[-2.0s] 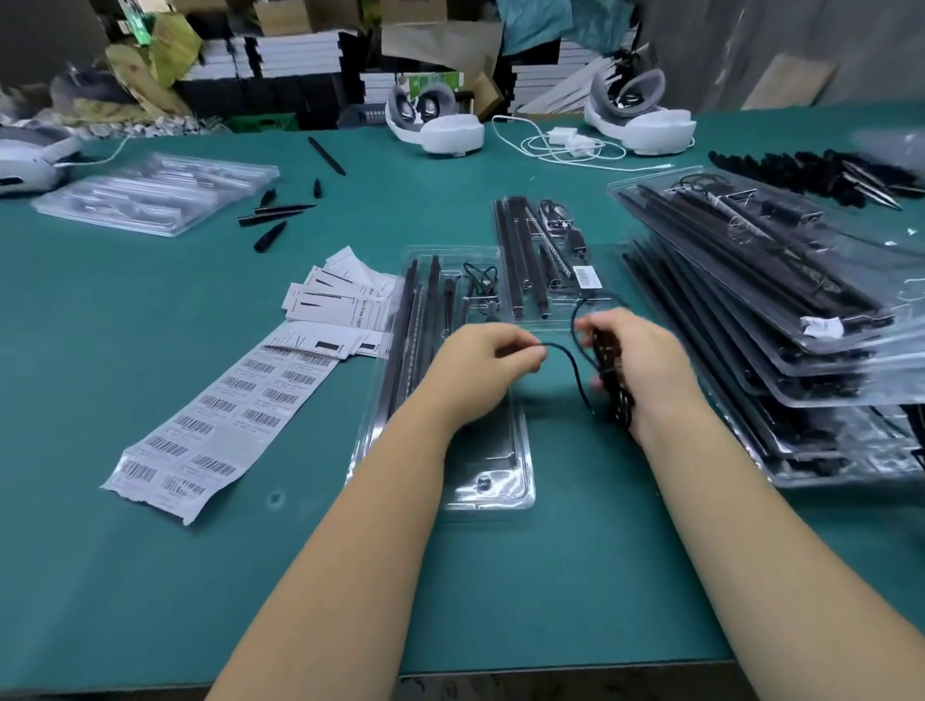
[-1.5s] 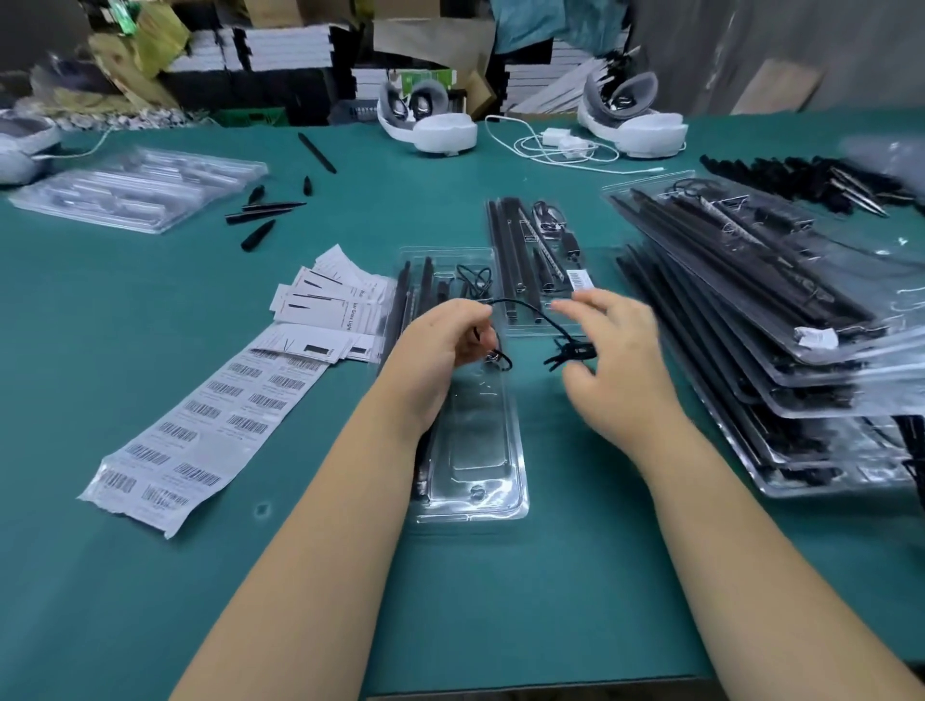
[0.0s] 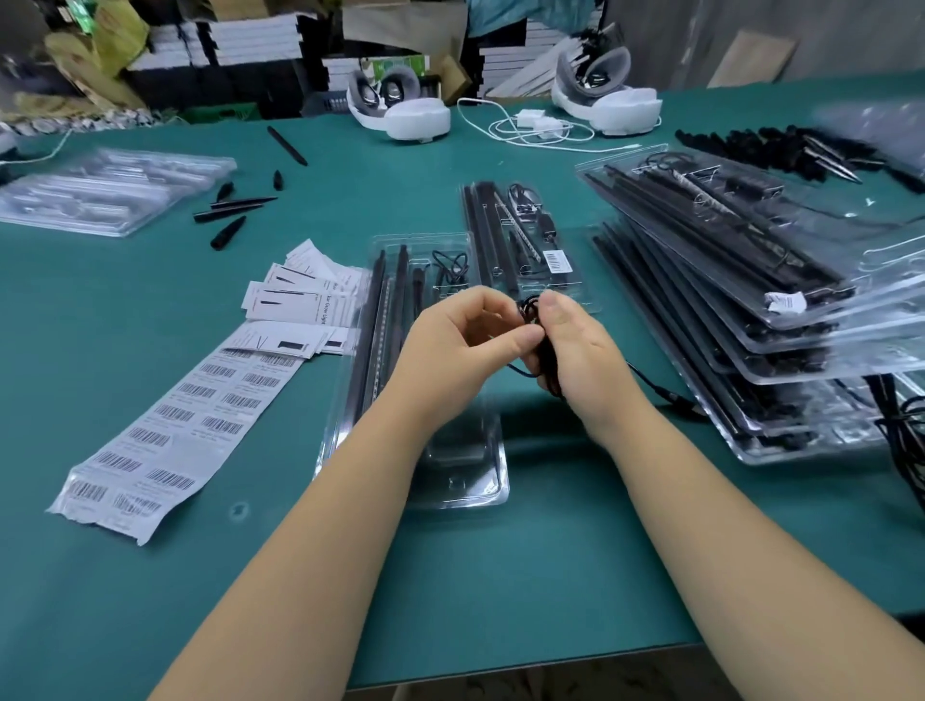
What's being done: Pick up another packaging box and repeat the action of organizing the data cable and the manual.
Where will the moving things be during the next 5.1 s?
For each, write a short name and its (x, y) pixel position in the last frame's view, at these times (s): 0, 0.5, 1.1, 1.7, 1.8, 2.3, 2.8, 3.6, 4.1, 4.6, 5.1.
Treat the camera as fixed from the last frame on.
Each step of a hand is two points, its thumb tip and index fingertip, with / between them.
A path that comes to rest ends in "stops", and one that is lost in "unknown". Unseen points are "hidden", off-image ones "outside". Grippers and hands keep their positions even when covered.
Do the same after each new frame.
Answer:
black USB cable: (542, 341) (553, 340) (525, 313) (433, 312) (442, 307) (520, 317) (456, 301) (494, 302) (549, 312) (571, 365) (543, 375)
left hand: (536, 332)/(524, 323) (572, 399)/(550, 291) (539, 340)/(550, 323) (432, 280)/(449, 288) (452, 278)/(467, 287) (540, 309)/(525, 353) (479, 269)/(476, 306) (494, 277)/(501, 338) (542, 333)/(530, 332) (531, 405)/(466, 326) (511, 401)/(482, 339)
right hand: (536, 291)/(517, 330) (551, 284)/(535, 309) (525, 292)/(496, 295) (505, 375)/(528, 397) (503, 368)/(509, 390) (517, 325)/(540, 329) (566, 325)/(552, 359) (554, 291)/(544, 327) (518, 294)/(528, 334) (575, 310)/(571, 318) (521, 368)/(512, 368)

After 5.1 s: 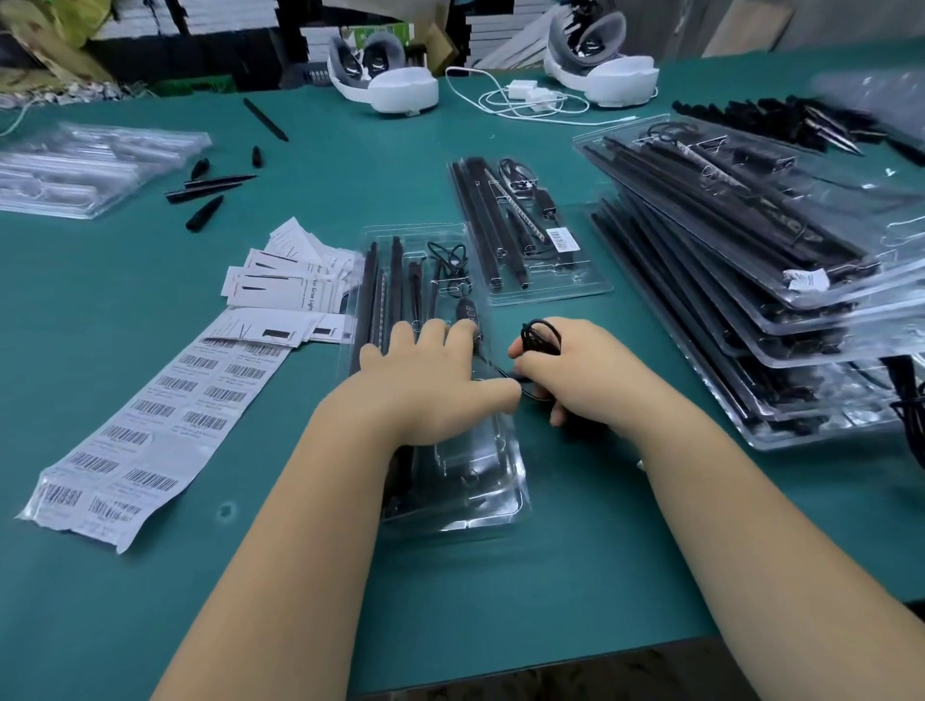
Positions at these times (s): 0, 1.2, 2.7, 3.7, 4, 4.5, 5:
black USB cable: (543, 361) (521, 391) (465, 419) stops
left hand: (512, 389)/(479, 324) (497, 368)/(475, 307) (481, 482)/(468, 328) (481, 488)/(469, 332) (480, 482)/(469, 330) (340, 300)/(341, 285) (284, 337)/(223, 319)
right hand: (521, 354)/(511, 354) (495, 345)/(499, 342) (492, 415)/(501, 414) (505, 416)/(482, 384) (501, 393)/(480, 399) (489, 375)/(476, 353) (491, 375)/(475, 354)

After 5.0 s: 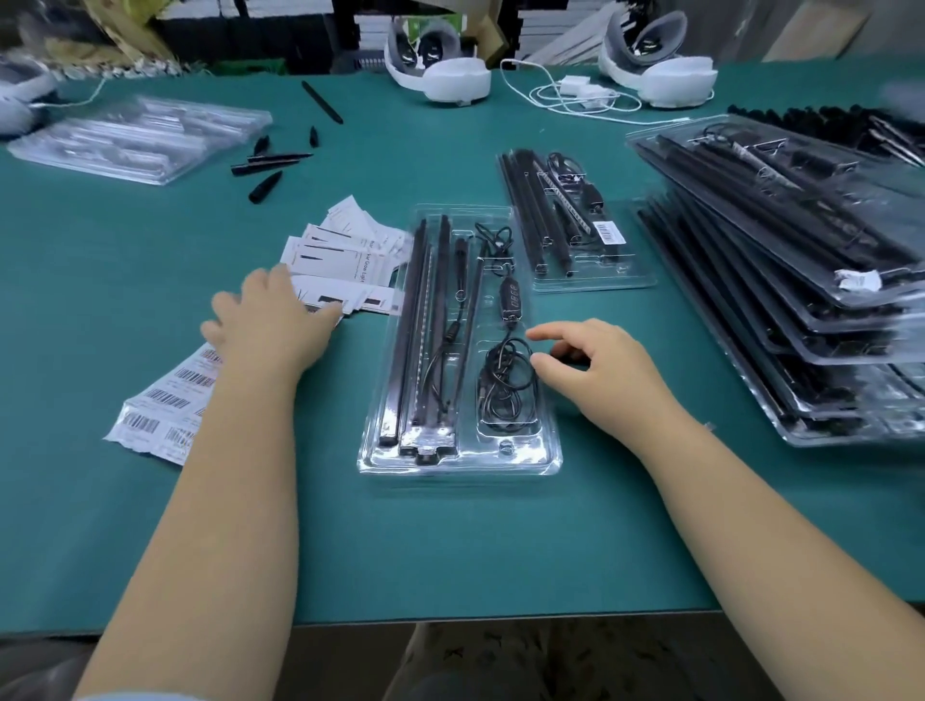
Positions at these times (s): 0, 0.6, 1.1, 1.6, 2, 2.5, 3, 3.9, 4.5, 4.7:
clear plastic clamshell package with black lamp parts: (461, 332) (461, 332) (468, 328) (470, 334) (477, 327) (484, 327) stops
small white folded manual: hidden (444, 276) (585, 312) (580, 361) (611, 394) (638, 371) (539, 362) (524, 365) stops
left hand: (338, 304)/(283, 283) (397, 237)/(411, 236) (557, 453)/(555, 376) (549, 463)/(525, 433) (560, 423)/(533, 419) (558, 411)/(534, 409) (558, 410)/(531, 412) (531, 377)/(517, 317) (536, 384)/(519, 319) (556, 401)/(533, 320)
right hand: (533, 354)/(519, 332) (527, 338)/(537, 303) (594, 316)/(572, 308) (590, 351)/(573, 335) (606, 378)/(574, 372) (644, 362)/(607, 353) (555, 366)/(554, 347) (537, 376)/(531, 341) (566, 358)/(530, 345) (570, 367)/(534, 352)

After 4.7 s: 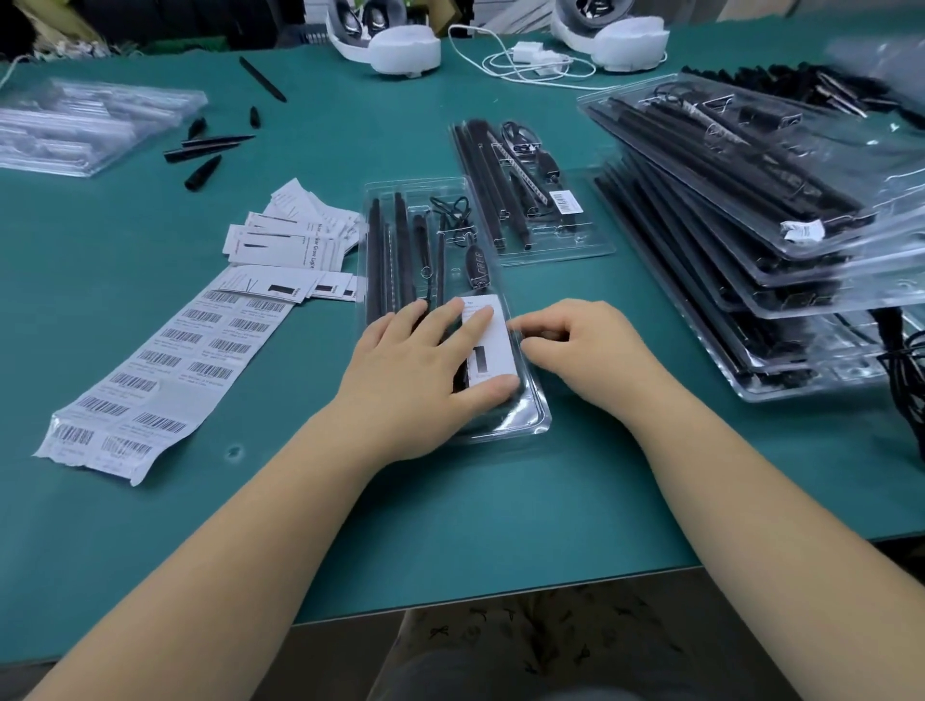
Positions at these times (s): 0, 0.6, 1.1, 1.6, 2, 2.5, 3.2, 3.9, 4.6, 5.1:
clear plastic clamshell package with black lamp parts: (441, 302) (442, 305) (445, 305) (447, 305) (456, 252) (408, 202) (412, 222) (496, 271) (547, 306) (446, 320)
black USB cable: hidden hidden hidden (495, 390) (507, 316) (476, 286) (473, 282) (519, 309) (579, 345) (494, 353)
small white folded manual: (487, 341) (490, 344) (489, 341) (488, 339) (511, 278) (487, 258) (487, 256) (551, 325) (560, 291) (485, 334)
left hand: (513, 376)/(489, 295) (523, 416)/(490, 305) (470, 335)/(408, 275) (454, 321)/(395, 261) (428, 286)/(436, 297) (422, 302)/(420, 272) (415, 293)/(441, 284) (479, 330)/(441, 305) (504, 317)/(506, 298) (363, 212)/(455, 284)
right hand: (529, 340)/(491, 328) (504, 356)/(507, 310) (510, 354)/(509, 304) (520, 363)/(490, 368) (536, 314)/(517, 278) (493, 353)/(501, 384) (498, 298)/(494, 358) (569, 274)/(552, 290) (592, 262)/(554, 225) (499, 348)/(467, 260)

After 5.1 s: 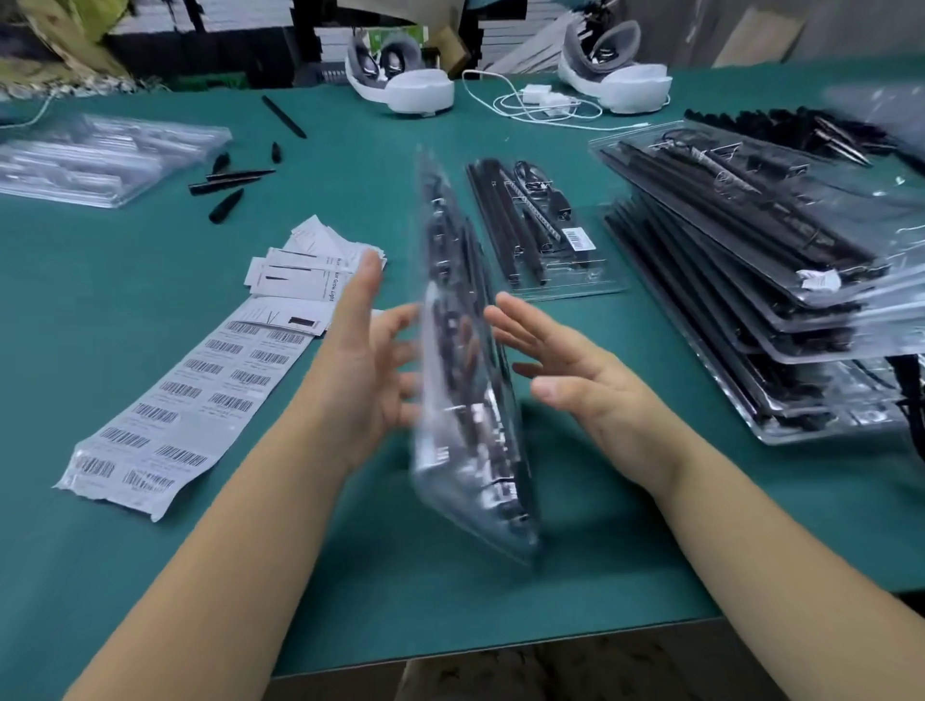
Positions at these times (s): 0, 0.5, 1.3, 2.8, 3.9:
clear plastic clamshell package with black lamp parts: (470, 361) (499, 360) (478, 417) stops
black USB cable: (517, 396) (452, 398) (426, 476) stops
small white folded manual: (509, 376) (448, 405) (424, 471) stops
long sheet of barcode stickers: (188, 411) (181, 412) (170, 415) (295, 414) (320, 405)
left hand: (393, 258)/(475, 322) (454, 329)/(458, 350) (266, 354)/(223, 357) (284, 404)/(241, 411) (325, 286)/(327, 300)
right hand: (522, 390)/(491, 303) (540, 338)/(525, 331) (524, 370)/(534, 356) (508, 352)/(504, 306) (364, 327)/(338, 338)

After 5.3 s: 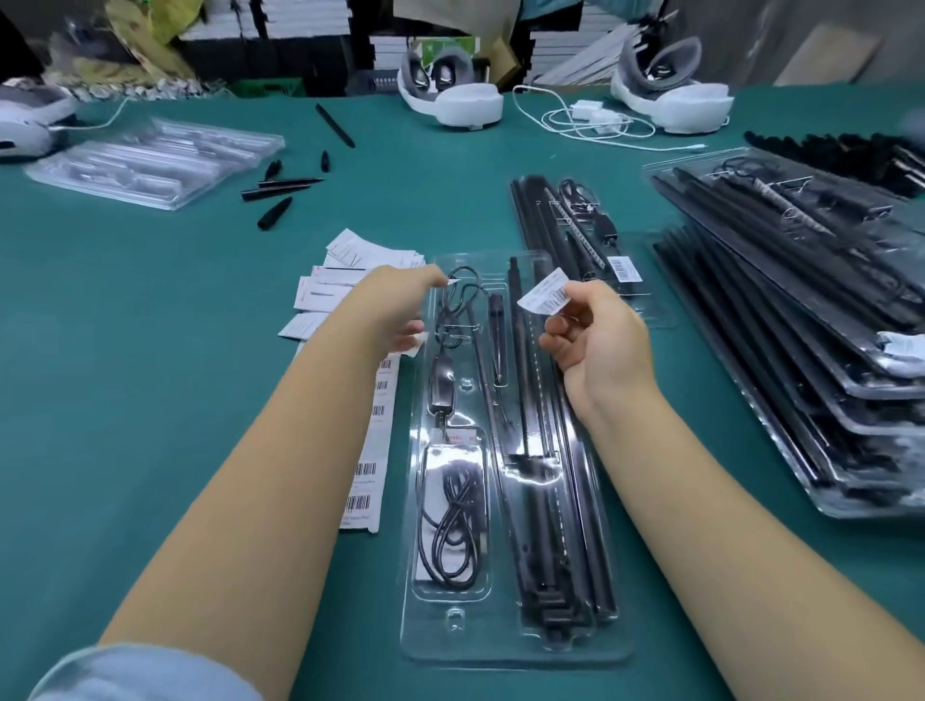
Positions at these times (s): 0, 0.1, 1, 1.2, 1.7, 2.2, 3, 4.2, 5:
clear plastic clamshell package with black lamp parts: (506, 448) (501, 454) (503, 481) (502, 480) (504, 483) (500, 482) (467, 460) (374, 262) (568, 231)
black USB cable: (452, 523) (452, 529) (454, 572) (453, 570) (456, 575) (453, 575) (400, 559) hidden (573, 176)
small white folded manual: (449, 509) (449, 514) (450, 563) (448, 562) (450, 566) (447, 565) (399, 553) hidden hidden
small barcode sticker: (546, 293) (542, 293) (435, 308) (436, 308) (437, 315) (431, 319) (434, 300) (469, 260) (614, 245)
left hand: (441, 273)/(431, 289) (444, 271)/(429, 296) (424, 311)/(441, 320) (425, 313)/(442, 319) (422, 295)/(430, 314) (426, 297)/(432, 311) (429, 275)/(447, 300) (281, 237)/(308, 212) (549, 267)/(550, 269)
right hand: (562, 285)/(555, 286) (555, 285)/(546, 289) (443, 293)/(463, 320) (437, 290)/(439, 308) (427, 287)/(458, 265) (433, 320)/(428, 299) (480, 302)/(475, 280) (501, 285)/(499, 299) (628, 284)/(665, 273)

